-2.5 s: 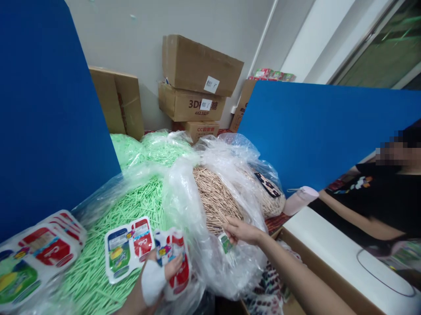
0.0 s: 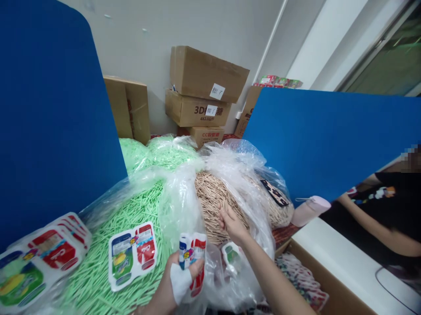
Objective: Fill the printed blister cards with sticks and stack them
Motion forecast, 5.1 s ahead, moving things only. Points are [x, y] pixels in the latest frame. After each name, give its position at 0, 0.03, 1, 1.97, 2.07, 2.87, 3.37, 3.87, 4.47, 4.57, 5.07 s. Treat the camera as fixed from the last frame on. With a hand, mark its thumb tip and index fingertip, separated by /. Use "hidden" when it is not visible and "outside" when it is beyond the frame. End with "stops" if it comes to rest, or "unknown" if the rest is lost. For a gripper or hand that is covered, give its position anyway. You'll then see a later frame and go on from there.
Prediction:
printed blister card: [192, 261] [192, 261] hidden [128, 267] [124, 267] [126, 267] [131, 267] [129, 269] [117, 262] [116, 260] [138, 269]
bunch of green sticks: hidden hidden hidden hidden hidden hidden hidden [159, 291] [164, 280] [161, 280] [176, 221]
right hand: [221, 208]/[218, 211] [222, 207]/[219, 210] [196, 238]/[193, 212] [131, 260]/[147, 260] [133, 261]/[138, 266] [160, 307]/[159, 282] [163, 291]/[161, 293] [163, 295]/[161, 291] [172, 281]/[169, 282] [170, 278]/[168, 279] [172, 222]/[167, 225]

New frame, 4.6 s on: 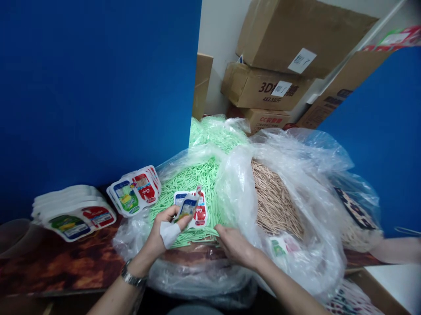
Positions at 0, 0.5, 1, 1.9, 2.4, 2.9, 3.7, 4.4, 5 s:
printed blister card: [189, 207] [202, 221] [205, 216] [206, 218] [209, 217] [207, 216] [209, 218] [207, 221] [200, 224]
bunch of green sticks: [212, 236] [252, 195] [240, 195] [232, 204] [245, 204] [242, 205] [213, 217] hidden hidden
left hand: [190, 217]/[182, 222] [200, 226]/[193, 233] [203, 228]/[198, 235] [200, 231]/[200, 236] [202, 232]/[201, 237] [201, 232]/[200, 237] [204, 229]/[203, 231] [207, 232]/[201, 207] [201, 229]/[197, 219]
right hand: [220, 238]/[217, 238] [249, 194]/[240, 195] [235, 192]/[228, 193] [227, 204]/[216, 203] [239, 204]/[226, 208] [236, 205]/[224, 209] [242, 200]/[236, 182] [225, 205]/[220, 204] [216, 204]/[211, 205]

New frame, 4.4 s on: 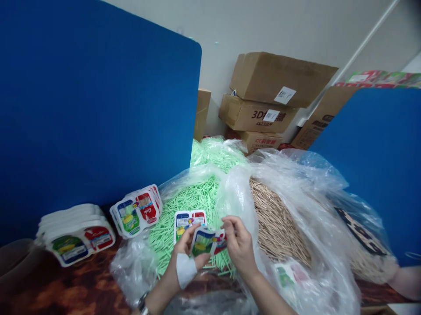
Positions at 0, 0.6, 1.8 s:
printed blister card: [209, 242] [202, 245] [192, 227]
left hand: [209, 253]/[202, 227] [203, 249]/[198, 239] [175, 235]/[174, 222]
right hand: [226, 224]/[221, 224] [217, 224]/[212, 224] [201, 209]/[202, 207]

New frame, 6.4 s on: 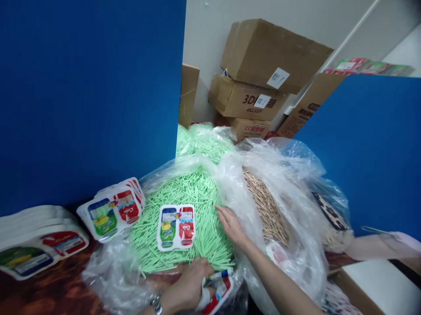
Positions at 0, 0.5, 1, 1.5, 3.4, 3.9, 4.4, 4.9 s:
printed blister card: [216, 290] [218, 294] [207, 282] [213, 272] outside outside [201, 281] [173, 237]
left hand: [211, 293]/[214, 286] [212, 294]/[217, 286] [203, 285]/[207, 276] [210, 275]/[215, 264] outside outside [198, 288]/[205, 281] [180, 240]/[178, 233]
right hand: [219, 213]/[215, 206] [219, 263]/[210, 235] [218, 262]/[203, 251] [220, 253]/[201, 247] [204, 261]/[189, 233] [200, 274]/[191, 233] outside/[216, 295] [237, 277]/[232, 277]

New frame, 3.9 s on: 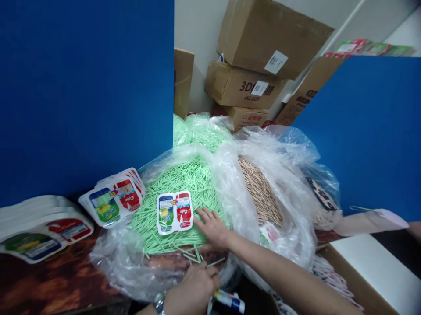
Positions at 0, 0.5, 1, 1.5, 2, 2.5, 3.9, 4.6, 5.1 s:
printed blister card: [175, 213] [175, 213] [175, 213] [175, 213] [175, 213] [175, 213] [175, 213] [174, 212] [184, 190]
printed blister card: [227, 302] [201, 256] [173, 219] [190, 248] [189, 239] [186, 236] [181, 230] [158, 225] [138, 221]
left hand: [207, 304]/[222, 291] [198, 261]/[204, 256] [180, 221]/[178, 216] [199, 244]/[196, 240] [198, 231]/[193, 226] [193, 231]/[189, 225] [190, 230]/[186, 221] unknown
right hand: [200, 252]/[191, 217] [222, 285]/[214, 268] [233, 251]/[229, 252] [228, 217]/[225, 208] [215, 220]/[215, 209] [216, 235]/[212, 217] [197, 220]/[195, 209] [183, 206]/[185, 197] [194, 184]/[195, 176]

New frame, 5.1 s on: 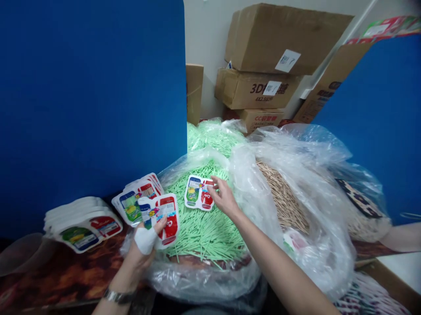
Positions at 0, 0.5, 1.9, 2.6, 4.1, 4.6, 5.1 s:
printed blister card: [160, 220] [206, 246] [243, 238] [241, 231] [269, 240] [264, 238] [239, 238]
left hand: [171, 217]/[166, 206] [209, 238]/[209, 230] [257, 243]/[249, 238] [253, 232]/[243, 237] [277, 238]/[274, 229] [275, 236]/[268, 227] [251, 242]/[243, 247]
right hand: [209, 187]/[209, 179] [212, 224]/[220, 232] [239, 226]/[233, 211] [253, 196]/[247, 195] [280, 202]/[270, 205] [271, 206]/[261, 206] [274, 200]/[269, 210]

